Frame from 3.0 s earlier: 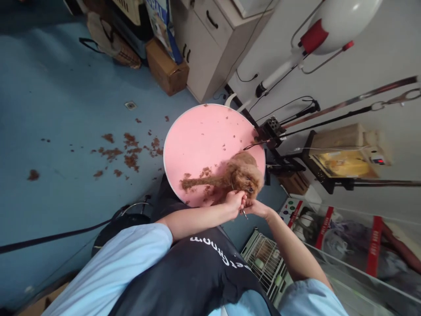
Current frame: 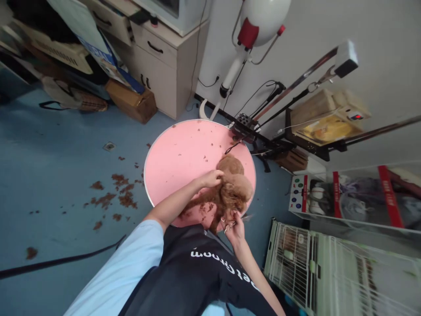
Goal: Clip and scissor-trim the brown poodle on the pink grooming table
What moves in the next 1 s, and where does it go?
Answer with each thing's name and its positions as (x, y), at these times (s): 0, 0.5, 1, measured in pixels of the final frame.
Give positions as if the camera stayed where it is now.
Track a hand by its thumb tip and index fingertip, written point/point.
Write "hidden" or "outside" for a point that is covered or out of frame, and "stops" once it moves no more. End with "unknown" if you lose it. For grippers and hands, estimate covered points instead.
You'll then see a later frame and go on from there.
curved steel grooming scissors: (227, 223) (233, 215) (235, 212)
left hand: (218, 182)/(223, 182) (223, 180)/(224, 182) (224, 178)/(225, 172)
right hand: (233, 212)/(232, 218) (238, 207)/(241, 209) (242, 202)/(245, 206)

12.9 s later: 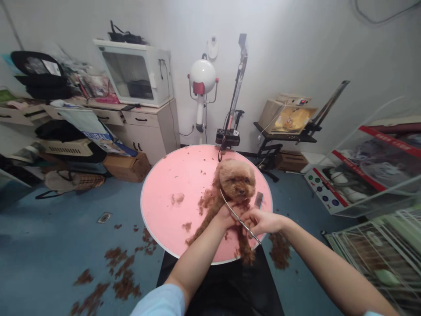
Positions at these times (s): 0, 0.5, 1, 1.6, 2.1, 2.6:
curved steel grooming scissors: (241, 221) (260, 201) (255, 211) (248, 225) (253, 233) (264, 229)
right hand: (249, 238)/(241, 229) (255, 212)/(259, 217) unknown

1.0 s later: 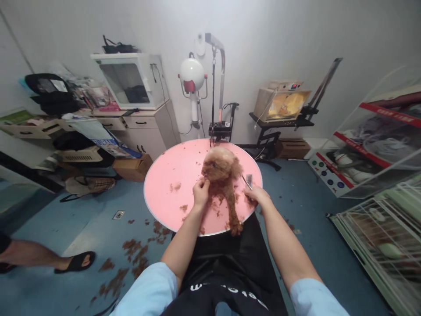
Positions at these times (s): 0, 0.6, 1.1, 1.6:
curved steel grooming scissors: (245, 191) (237, 204) (240, 208) (254, 207)
left hand: (208, 181)/(211, 184) (204, 180)/(205, 185) (220, 184)/(222, 182) (208, 202)/(208, 204)

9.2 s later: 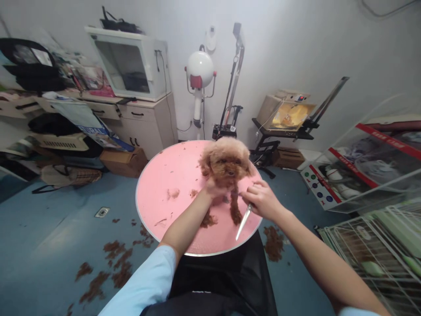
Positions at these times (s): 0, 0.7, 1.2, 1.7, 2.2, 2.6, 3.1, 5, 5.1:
curved steel grooming scissors: (245, 218) (257, 191) (240, 212) (221, 194) (202, 178) (205, 177) (205, 195) (238, 173) (236, 175)
left hand: (223, 166)/(230, 170) (230, 182)/(230, 183) (221, 164)/(221, 170) (222, 162)/(217, 168) (219, 164)/(214, 170) (217, 166)/(213, 171) (217, 162)/(214, 167) unknown
right hand: (244, 198)/(239, 198) (256, 197)/(259, 204) (236, 231)/(235, 219) (183, 179)/(190, 176) (184, 183)/(189, 180) (186, 187)/(191, 183) (194, 209)/(197, 198) (251, 185)/(237, 182) (250, 187)/(236, 185)

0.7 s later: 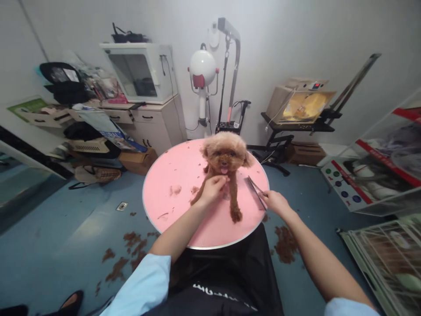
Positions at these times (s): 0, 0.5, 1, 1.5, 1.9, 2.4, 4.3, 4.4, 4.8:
curved steel grooming scissors: (259, 189) (237, 209) (217, 191) (199, 175) (201, 174) (201, 192) (231, 169) (229, 171) (224, 177)
brown poodle: (224, 164) (220, 164) (224, 165) (223, 167) (221, 168) (218, 170) hidden hidden (209, 164)
left hand: (226, 179)/(227, 179) (215, 161)/(215, 167) (214, 158)/(210, 164) (212, 161)/(207, 166) (210, 162)/(206, 168) (210, 158)/(208, 164) unknown
right hand: (258, 194)/(261, 202) (231, 228)/(232, 216) (181, 176)/(187, 173) (181, 179)/(186, 177) (183, 183)/(188, 180) (190, 204)/(194, 194) (241, 181)/(231, 179) (240, 183)/(230, 181) (235, 186)/(222, 186)

